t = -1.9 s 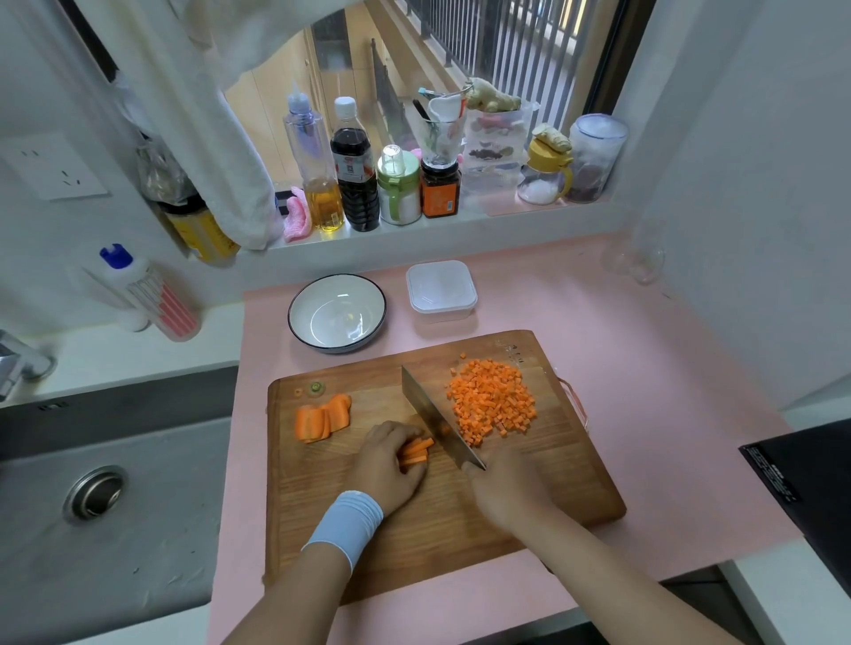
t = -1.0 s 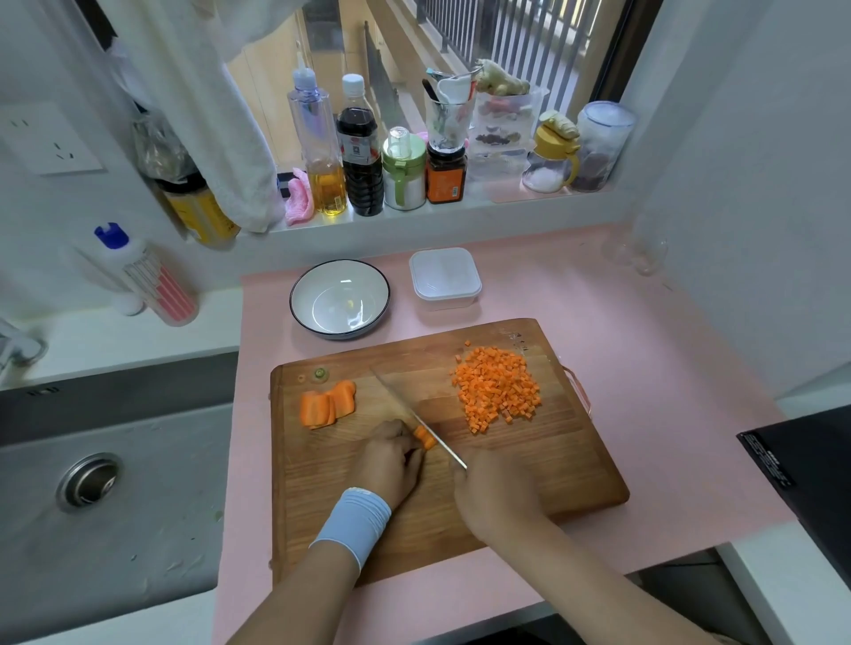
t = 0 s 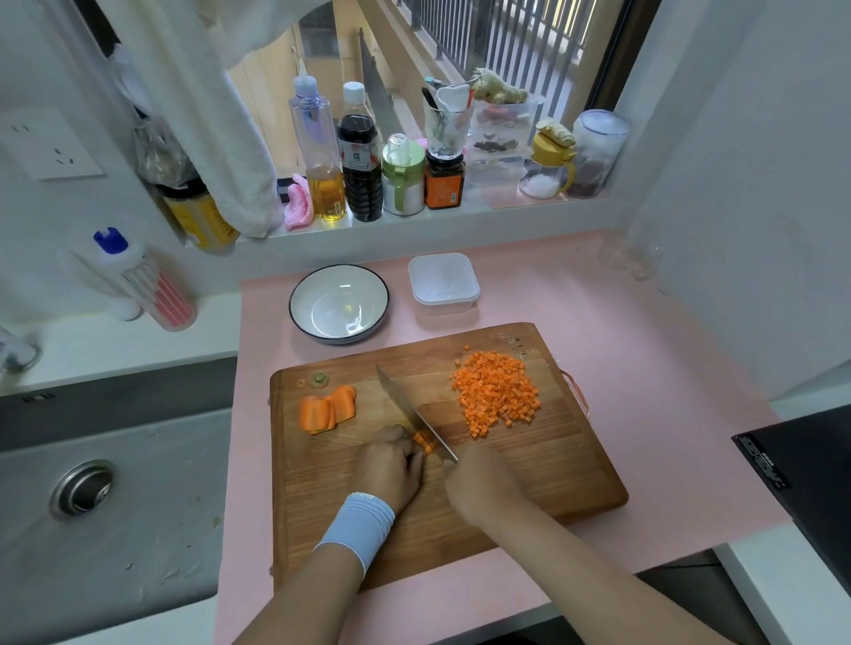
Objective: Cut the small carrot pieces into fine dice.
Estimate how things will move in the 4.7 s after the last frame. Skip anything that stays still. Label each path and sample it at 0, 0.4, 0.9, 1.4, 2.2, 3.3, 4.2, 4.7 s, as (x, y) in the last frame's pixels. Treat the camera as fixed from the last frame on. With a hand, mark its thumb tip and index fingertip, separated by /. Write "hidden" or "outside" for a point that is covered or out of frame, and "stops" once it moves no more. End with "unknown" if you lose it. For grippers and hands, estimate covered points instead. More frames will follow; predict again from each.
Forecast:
steel cleaver with dark handle: (420, 422) (427, 440) (421, 429) (418, 429) (420, 435) (421, 444) (435, 417) (454, 450)
small bunch of carrot sticks: (422, 442) (419, 443) (420, 444) (418, 449) (415, 452) (413, 458) (422, 438) (430, 437)
left hand: (419, 462)/(416, 469) (418, 463)/(418, 468) (418, 462)/(420, 463) (417, 464)/(420, 461) (415, 463)/(418, 464) (414, 465)/(416, 465) (418, 445)/(423, 446) (420, 426)/(440, 438)
right hand: (451, 461)/(452, 473) (458, 473)/(463, 486) (455, 471)/(459, 481) (451, 469)/(455, 480) (447, 472)/(455, 487) (451, 478)/(455, 496) (457, 444)/(459, 466) (528, 488)/(502, 472)

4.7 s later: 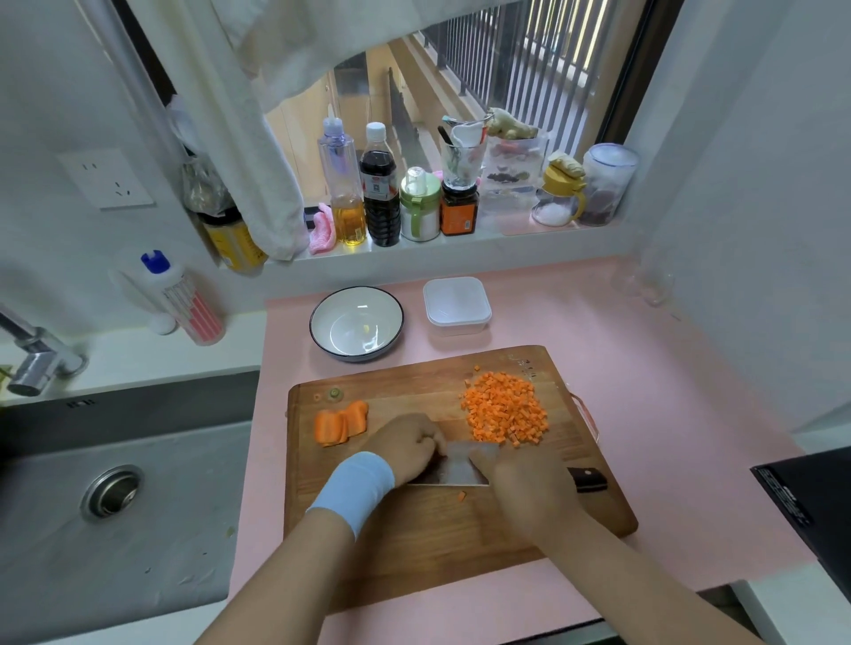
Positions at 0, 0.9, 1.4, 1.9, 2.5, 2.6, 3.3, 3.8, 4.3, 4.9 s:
steel cleaver with dark handle: (459, 467) (475, 434) (454, 458) (444, 423) (439, 422) (440, 420) (452, 428) (433, 438) (431, 442) (430, 431)
stack of carrot slices cut into sticks: (346, 423) (346, 423) (354, 429) (363, 434) (391, 436) (395, 437) (427, 439) (430, 446) (428, 441) (427, 439)
left hand: (426, 441)/(446, 454) (449, 460)/(444, 457) (362, 419)/(353, 399) (359, 430)/(354, 411) (385, 444)/(371, 431) (385, 444)/(368, 432) (413, 460)/(432, 451) (427, 461)/(430, 456) (426, 460)/(426, 458) (426, 448)/(428, 456)
right hand: (532, 508)/(506, 490) (501, 467)/(508, 488) (476, 481)/(474, 493) (466, 451)/(469, 477) (460, 450)/(462, 475) (461, 449)/(462, 474) (478, 454)/(485, 478) (469, 455)/(463, 453) (468, 461)/(461, 457) (473, 465)/(468, 477)

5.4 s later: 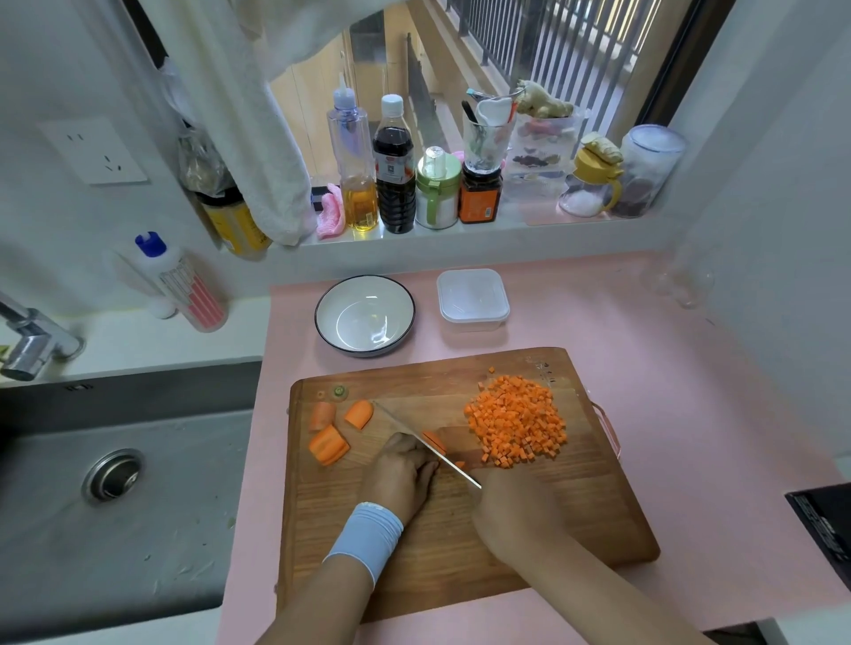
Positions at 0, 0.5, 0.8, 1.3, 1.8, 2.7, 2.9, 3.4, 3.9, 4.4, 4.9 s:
stack of carrot slices cut into sticks: (433, 447) (436, 454) (434, 452) (433, 447) (434, 445) (433, 446) (433, 447) (430, 454) (430, 448) (433, 448) (425, 467)
left hand: (433, 462)/(435, 464) (433, 466)/(433, 468) (433, 470)/(434, 469) (431, 467)/(433, 467) (434, 463)/(432, 467) (426, 469)/(428, 468) (427, 471)/(428, 470) (419, 473)/(422, 472) stops
right hand: (478, 484)/(469, 487) (484, 485)/(488, 501) (479, 479)/(482, 495) (477, 486)/(478, 502) (472, 488)/(475, 504) (476, 495)/(482, 513) (476, 496)/(481, 513) (469, 487)/(474, 502) (463, 492)/(471, 507) (466, 500)/(476, 518) (455, 481)/(466, 506)

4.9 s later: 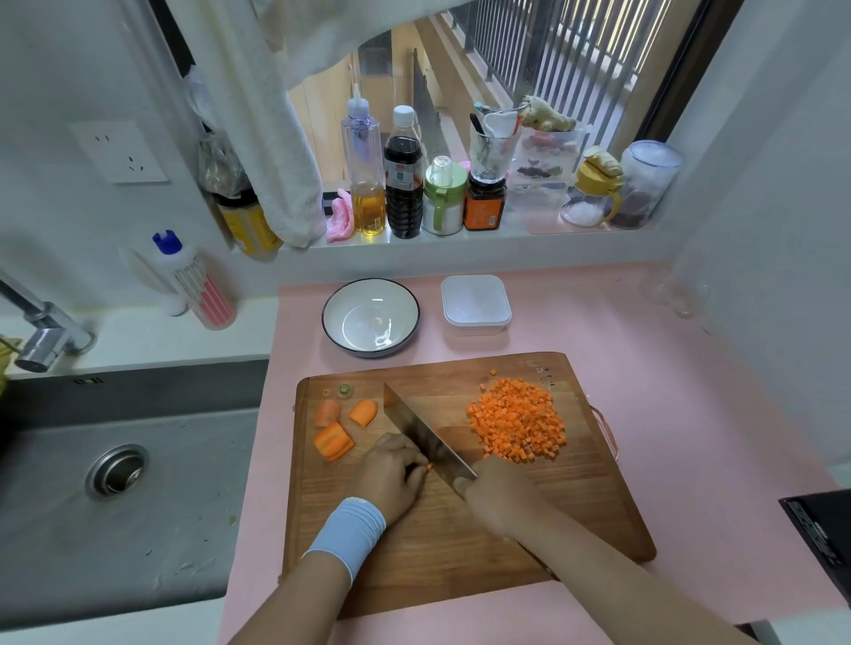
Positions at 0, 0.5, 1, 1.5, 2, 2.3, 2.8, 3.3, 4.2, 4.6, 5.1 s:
steel cleaver with dark handle: (432, 444) (481, 452) (495, 448) (477, 424) (466, 435) (462, 436) (459, 437) (447, 450) (447, 439) (448, 439) (453, 453)
stack of carrot slices cut into sticks: (428, 464) (430, 463) (432, 462) (434, 451) (439, 452) (441, 452) (445, 452) (447, 458) (441, 448) stops
left hand: (422, 466)/(428, 466) (426, 411)/(447, 412) (433, 387)/(463, 379) (423, 461)/(446, 423) (435, 472)/(419, 419) (439, 474)/(433, 429) (442, 475)/(443, 467) (443, 473)/(442, 472) stops
right hand: (458, 477)/(468, 501) (537, 494)/(522, 477) (554, 465)/(530, 461) (508, 464)/(501, 480) (491, 477)/(484, 497) (484, 476)/(484, 505) (482, 478)/(472, 497) (481, 487)/(477, 489) (486, 499)/(482, 514) (480, 489)/(476, 498) (481, 501)/(480, 512)

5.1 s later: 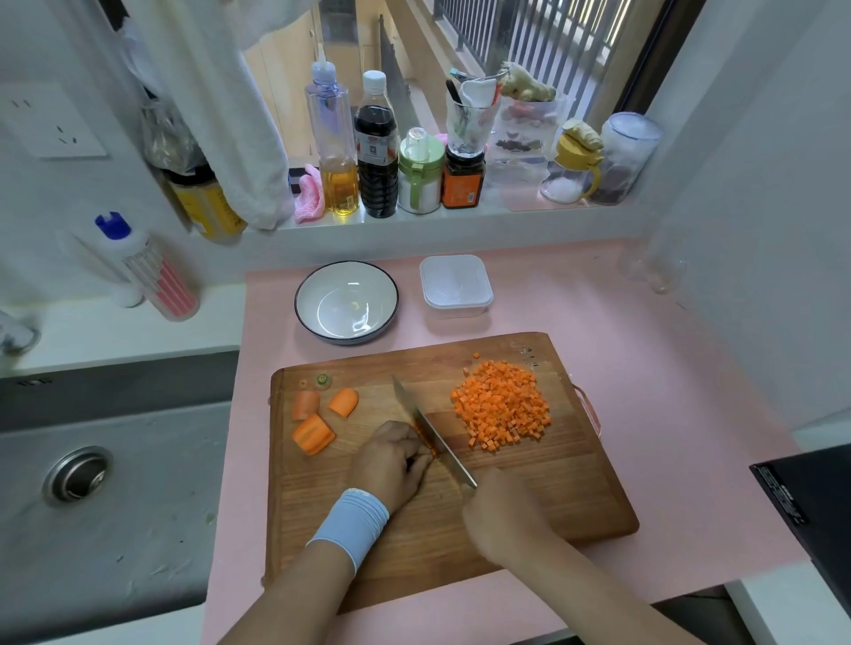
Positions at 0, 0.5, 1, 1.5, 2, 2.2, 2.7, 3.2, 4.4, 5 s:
steel cleaver with dark handle: (439, 442) (431, 431) (431, 430) (433, 438) (428, 437) (422, 430) (428, 439) (432, 447) (421, 441) (422, 438)
left hand: (428, 459)/(426, 462) (428, 460)/(430, 456) (422, 461)/(424, 460) (422, 462)/(425, 460) (422, 461)/(422, 463) (423, 463)/(422, 463) (423, 461)/(424, 461) (407, 439)/(407, 440) (416, 460)/(418, 459) (410, 464)/(410, 460)
right hand: (469, 489)/(469, 499) (462, 477)/(464, 493) (462, 479)/(461, 495) (466, 485)/(472, 497) (460, 481)/(462, 497) (454, 474)/(455, 489) (455, 476)/(463, 494) (460, 482)/(465, 502) (453, 490)/(456, 501) (448, 480)/(453, 499)

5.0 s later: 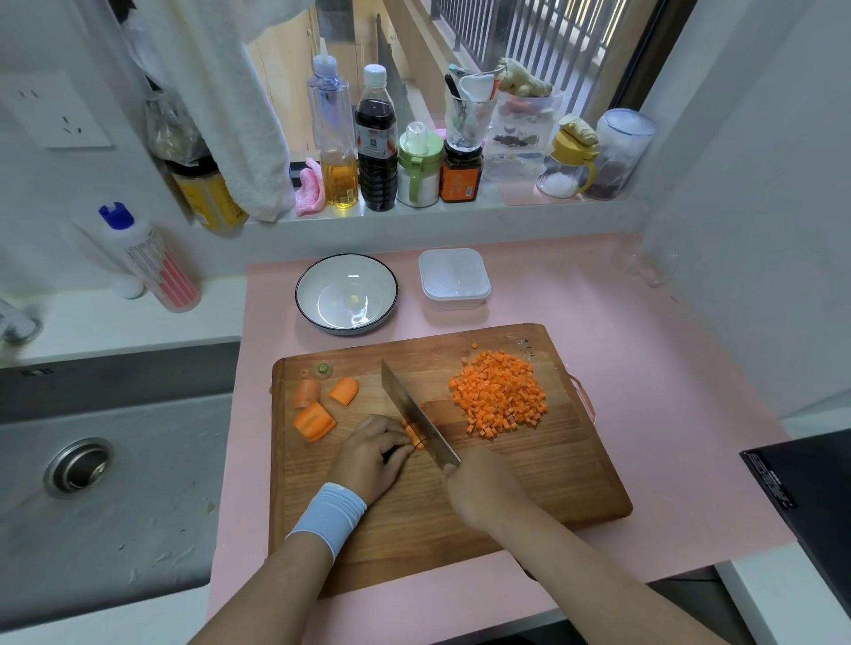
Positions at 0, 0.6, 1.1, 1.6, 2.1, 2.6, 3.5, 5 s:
steel cleaver with dark handle: (422, 423) (419, 431) (415, 426) (435, 416) (465, 431) (444, 433) (497, 395) (439, 386)
stack of carrot slices cut into sticks: (414, 435) (422, 428) (425, 425) (419, 435) (436, 448) (428, 440) (471, 412) hidden
small carrot wedge: (344, 390) (344, 390) (344, 390) (344, 390) (344, 390) (344, 390) (344, 390) (417, 408)
left hand: (410, 450)/(410, 445) (410, 451)/(412, 447) (410, 449)/(412, 447) (398, 420)/(401, 418) (417, 418)/(431, 425) (345, 383)/(365, 364) (416, 373)/(419, 347) (400, 421)/(416, 426)
right hand: (447, 462)/(451, 482) (448, 467)/(457, 485) (447, 471)/(452, 487) (462, 450)/(461, 470) (524, 442)/(500, 435) (492, 446)/(478, 447) (522, 423)/(524, 445) (459, 412)/(458, 437)

